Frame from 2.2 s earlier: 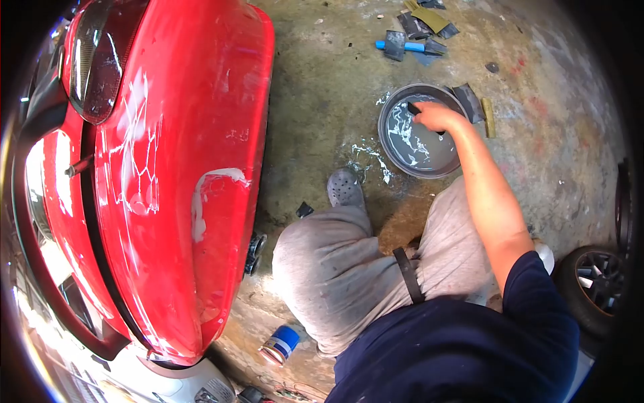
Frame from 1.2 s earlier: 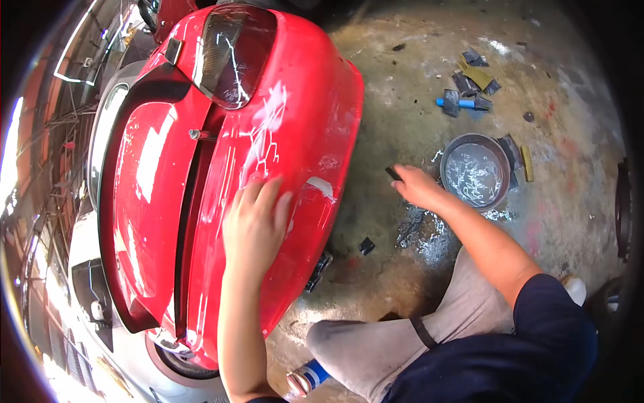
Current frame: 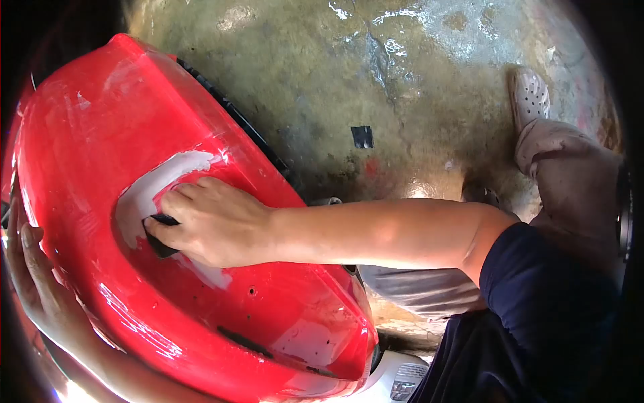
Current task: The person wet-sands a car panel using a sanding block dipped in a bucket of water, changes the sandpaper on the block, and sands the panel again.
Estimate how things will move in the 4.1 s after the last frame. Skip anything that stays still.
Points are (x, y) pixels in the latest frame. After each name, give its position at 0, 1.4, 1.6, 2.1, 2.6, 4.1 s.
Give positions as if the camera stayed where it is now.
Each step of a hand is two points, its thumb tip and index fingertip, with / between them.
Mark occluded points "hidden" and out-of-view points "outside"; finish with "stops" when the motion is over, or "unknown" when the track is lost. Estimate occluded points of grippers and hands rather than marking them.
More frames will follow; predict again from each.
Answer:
small black sandpaper-wrapped sanding block: (160, 234) (141, 233) (144, 233) (140, 238) (141, 223) (142, 225)
left hand: (27, 249)/(26, 221) (36, 239)/(35, 211) (36, 234)/(35, 206) (38, 230)/(37, 203) (37, 228)/(36, 203) (40, 227)/(39, 198)
right hand: (181, 241)/(160, 227) (163, 237)/(150, 227) (164, 235)/(153, 227) (165, 237)/(154, 228) (165, 230)/(150, 227) (164, 230)/(152, 220)

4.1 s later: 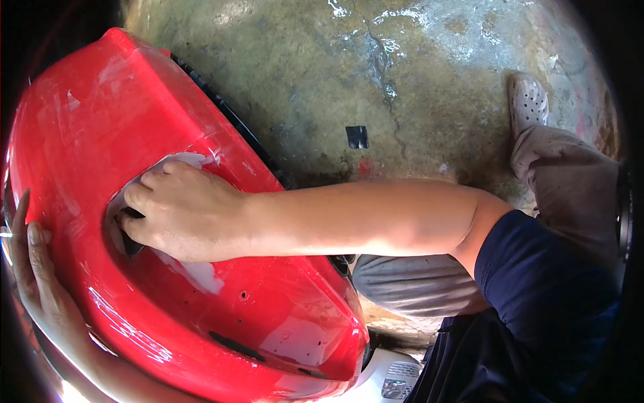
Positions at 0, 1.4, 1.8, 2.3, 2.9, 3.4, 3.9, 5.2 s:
small black sandpaper-wrapped sanding block: (132, 231) (141, 224) (140, 229) (139, 235) (129, 243) (132, 234) (138, 217) (146, 211)
left hand: (31, 234)/(29, 203) (29, 236)/(29, 209) (29, 246)/(29, 220) (31, 230)/(31, 205) (28, 242)/(29, 218) (30, 229)/(31, 205) (30, 229)/(30, 197) (42, 233)/(33, 207)
right hand: (155, 236)/(143, 224) (163, 226)/(140, 218) (161, 229)/(140, 225) (158, 240)/(144, 233) (155, 250)/(148, 244) (157, 231)/(142, 221) (163, 221)/(145, 212) (167, 212)/(146, 199)

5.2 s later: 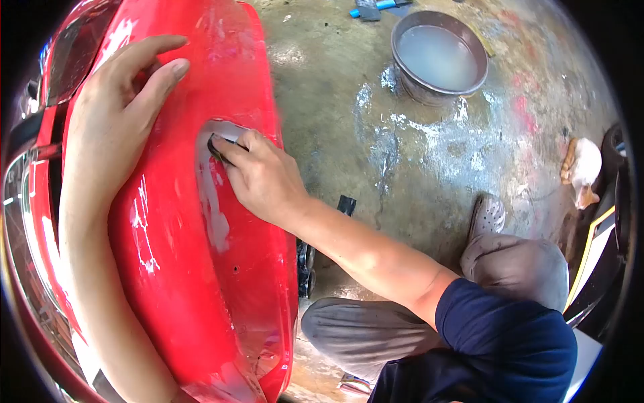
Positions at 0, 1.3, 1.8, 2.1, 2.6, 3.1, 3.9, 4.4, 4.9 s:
small black sandpaper-wrapped sanding block: (218, 149) (250, 154) (230, 150) (255, 152) (226, 149) (219, 157) (206, 159) (209, 154) (235, 148)
left hand: (179, 67)/(173, 45) (173, 60)/(174, 41) (172, 60)/(171, 44) (171, 59)/(171, 44) (173, 57)/(171, 42) (170, 58)/(170, 42) (166, 58)/(168, 40) (165, 60)/(168, 42) (172, 59)/(173, 44)
right hand: (236, 162)/(225, 141) (257, 168)/(243, 148) (246, 166)/(231, 146) (259, 166)/(245, 148) (241, 167)/(227, 144) (233, 170)/(220, 147) (221, 177)/(209, 151) (228, 166)/(212, 145) (246, 161)/(230, 145)

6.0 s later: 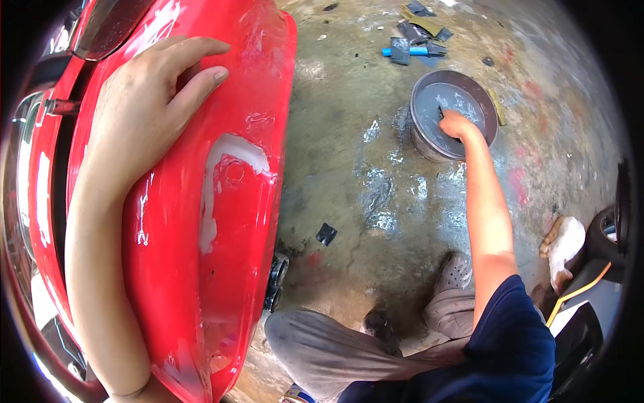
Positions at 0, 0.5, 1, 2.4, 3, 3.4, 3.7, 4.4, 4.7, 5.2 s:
small black sandpaper-wrapped sanding block: (442, 114) (445, 109) (280, 179) (228, 154) (238, 166) (226, 162) (251, 170) (261, 175) (255, 168) (249, 168)
left hand: (212, 74)/(214, 50) (214, 76)/(214, 50) (221, 74)/(225, 43) (211, 77)/(220, 46) stops
right hand: (442, 122)/(439, 112) (433, 97)/(436, 97) (276, 196)/(286, 164) (240, 179)/(236, 155) (253, 186)/(246, 163) (243, 182)/(235, 160) (255, 186)/(250, 169) (263, 186)/(252, 168) (258, 184)/(248, 163) (261, 188)/(252, 169)

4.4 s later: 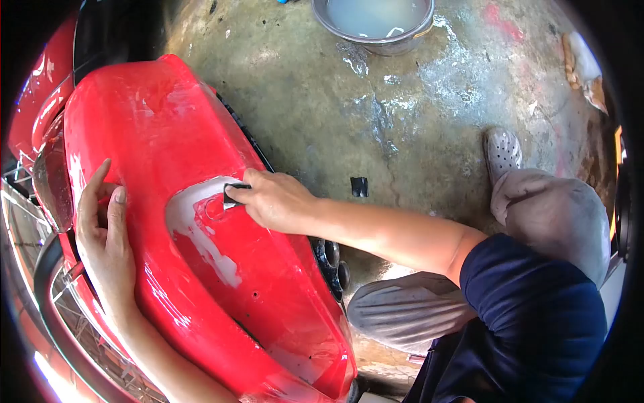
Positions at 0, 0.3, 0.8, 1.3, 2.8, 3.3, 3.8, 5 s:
small black sandpaper-wrapped sanding block: (233, 195) (223, 195) (222, 198) (234, 196) (184, 228) (182, 221) (179, 219) (192, 214)
left hand: (115, 190)/(106, 165) (116, 189)/(108, 164) (114, 187)/(105, 163) (115, 186)/(107, 164) (96, 194)/(97, 181) (77, 204)/(82, 184) (77, 208)/(79, 187) (92, 203)/(94, 188)
right hand: (242, 203)/(223, 196) (236, 204)/(216, 196) (242, 205)/(225, 196) (243, 207)/(228, 195) (200, 235)/(192, 228) (197, 235)/(190, 227) (198, 235)/(195, 229) (208, 219)/(199, 210)

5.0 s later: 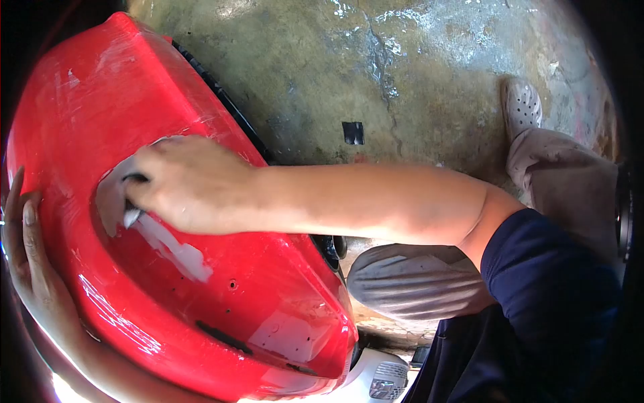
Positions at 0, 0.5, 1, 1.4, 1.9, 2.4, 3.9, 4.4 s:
small black sandpaper-wrapped sanding block: (133, 198) (167, 162) hidden outside hidden outside (121, 193) (99, 197)
right hand: (153, 201)/(142, 191) (188, 152)/(170, 155) unknown

